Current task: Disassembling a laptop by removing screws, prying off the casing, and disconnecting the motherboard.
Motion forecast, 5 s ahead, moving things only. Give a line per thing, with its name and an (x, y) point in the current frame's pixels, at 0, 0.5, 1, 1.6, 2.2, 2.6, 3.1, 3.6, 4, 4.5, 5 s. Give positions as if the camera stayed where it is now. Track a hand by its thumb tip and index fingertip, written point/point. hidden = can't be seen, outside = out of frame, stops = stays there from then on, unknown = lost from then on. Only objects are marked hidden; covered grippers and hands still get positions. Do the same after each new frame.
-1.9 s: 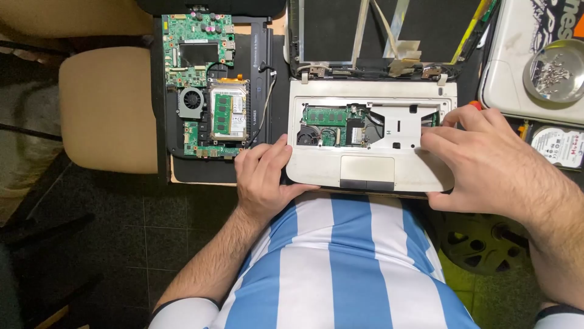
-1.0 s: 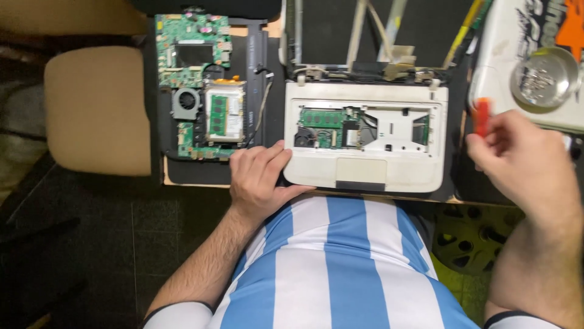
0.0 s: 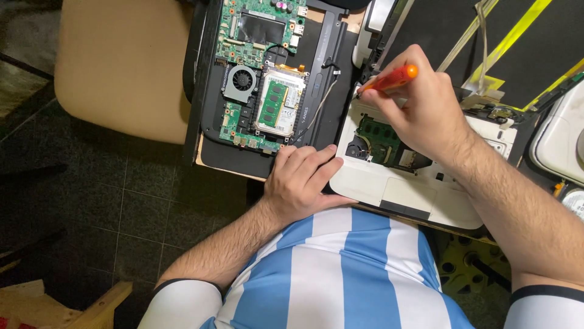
orange-red screwdriver: (385, 82) (371, 84) (533, 110) (527, 174) stops
white laptop palmrest casing with touchpad: (422, 161) (422, 161) (422, 161) (410, 161) (404, 163) (437, 174) (422, 151) (496, 239) outside (508, 39) (501, 2)
gray laptop lid with star sticker: (484, 44) (484, 44) (484, 44) (484, 44) (484, 44) (484, 44) (490, 28) (490, 101) (441, 141) (440, 153) (440, 153)
left hand: (361, 201)/(339, 161) (360, 202)/(339, 162) (362, 201)/(342, 166) (337, 183)/(326, 156) (336, 195)/(340, 170) (357, 187)/(362, 162) (391, 16)/outside (360, 35)/(394, 86) (401, 123)/(367, 128) (404, 83)/(414, 28) (401, 45)/(415, 19)
right hand: (365, 95)/(388, 79) (348, 92)/(378, 85) (490, 122)/(521, 104) (519, 192)/(548, 177) (479, 213)/(505, 183) (508, 226)/(512, 198) (498, 215)/(502, 190) (542, 253)/(545, 221) outside outside (550, 73)/(562, 29)

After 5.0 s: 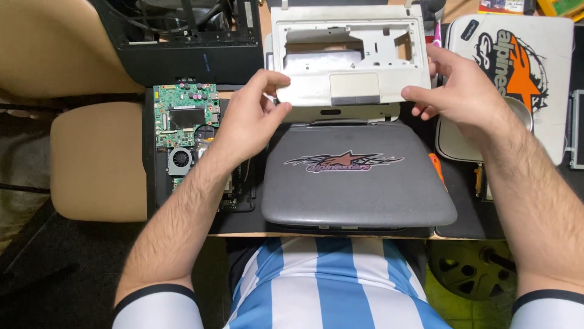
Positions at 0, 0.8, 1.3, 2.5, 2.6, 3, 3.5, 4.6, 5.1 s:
white laptop palmrest casing with touchpad: (349, 55) (349, 14) (345, 2) (335, 6) stops
gray laptop lid with star sticker: (354, 175) (354, 175) (354, 175) (354, 175) (354, 175) (354, 175) (352, 173) (363, 106) (356, 81)
left hand: (284, 105)/(287, 85) (287, 73)/(285, 66) (306, 84)/(301, 62) (311, 79)/(304, 60) (311, 81)/(304, 60) (265, 202)/(290, 172) (256, 236)/(285, 175) (330, 162)/(322, 127) (340, 145)/(320, 97)
right hand: (405, 93)/(402, 60) (399, 56)/(403, 25) (395, 44)/(411, 18) (368, 79)/(371, 48) (371, 78)/(371, 48) (546, 144)/(515, 151) (381, 224)/(368, 223) (352, 213)/(357, 215) (351, 212)/(356, 214)

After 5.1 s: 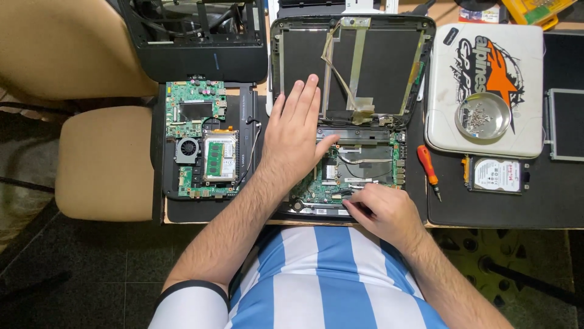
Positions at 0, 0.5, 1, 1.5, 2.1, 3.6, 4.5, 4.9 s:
orange-red screwdriver: (428, 170) (428, 170) (428, 170) (428, 164) (434, 167) (446, 168) (344, 201) (344, 201)
gray laptop lid with star sticker: (350, 69) (345, 84) stops
left hand: (338, 136)/(319, 91) (314, 176)/(304, 150) (298, 211)/(271, 217) (293, 200)/(277, 209) (299, 194)/(289, 180) (302, 184)/(307, 186) (310, 190)/(302, 191) (309, 190)/(301, 191)
right hand: (348, 200)/(352, 202) (349, 201)/(353, 204) (419, 171)/(427, 165) (429, 174)/(431, 156) (435, 175)/(433, 168) (432, 163)/(442, 159) (330, 199)/(343, 203) (332, 200)/(345, 202)

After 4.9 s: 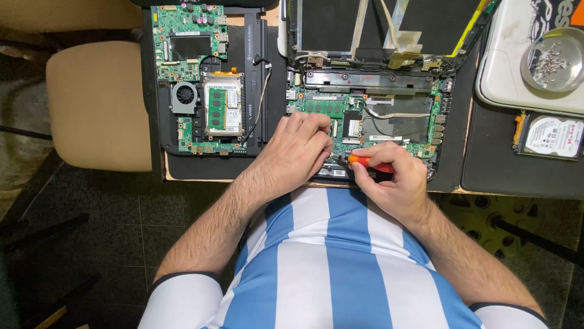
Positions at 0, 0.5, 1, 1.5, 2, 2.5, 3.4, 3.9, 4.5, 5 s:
orange-red screwdriver: (370, 164) (369, 162) (370, 162) (383, 161) (493, 154) (479, 158) (449, 151) stops
left hand: (327, 149)/(319, 150) (327, 149)/(319, 150) (328, 150)/(320, 150) (325, 134)/(326, 133) (311, 154)/(300, 162) (386, 157)/(381, 154) (398, 147)/(394, 149) (397, 145)/(394, 146) (399, 143)/(394, 143) (399, 143)/(395, 141)
right hand: (355, 162)/(371, 165) (355, 159)/(373, 163) (354, 158)/(373, 162) (365, 160)/(396, 159) (481, 145)/(517, 139) (455, 157)/(502, 148) (428, 148)/(467, 143) (429, 148)/(467, 142) (426, 149)/(462, 146) (428, 149)/(464, 149)

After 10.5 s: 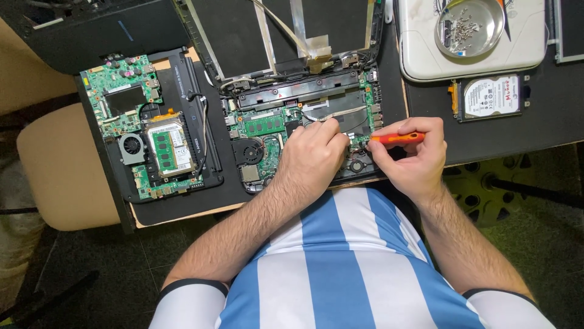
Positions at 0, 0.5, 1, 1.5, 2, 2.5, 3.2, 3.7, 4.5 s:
orange-red screwdriver: (390, 139) (389, 139) (376, 144) (379, 144) (389, 141) (389, 140) (389, 139) (390, 139) (353, 138)
left hand: (343, 142)/(339, 145) (340, 154)/(334, 145) (336, 153)/(328, 147) (340, 147)/(339, 147) (345, 143)/(338, 145) (342, 141)/(337, 142) (342, 141)/(335, 144) (341, 148)/(338, 145) (312, 161)/(314, 156)
right hand: (372, 140)/(403, 129) (372, 140)/(403, 128) (361, 141)/(384, 141) (360, 141)/(386, 144) (372, 137)/(401, 139) (373, 136)/(402, 136) (375, 136)/(403, 134) (373, 137)/(405, 130) (335, 141)/(352, 128)

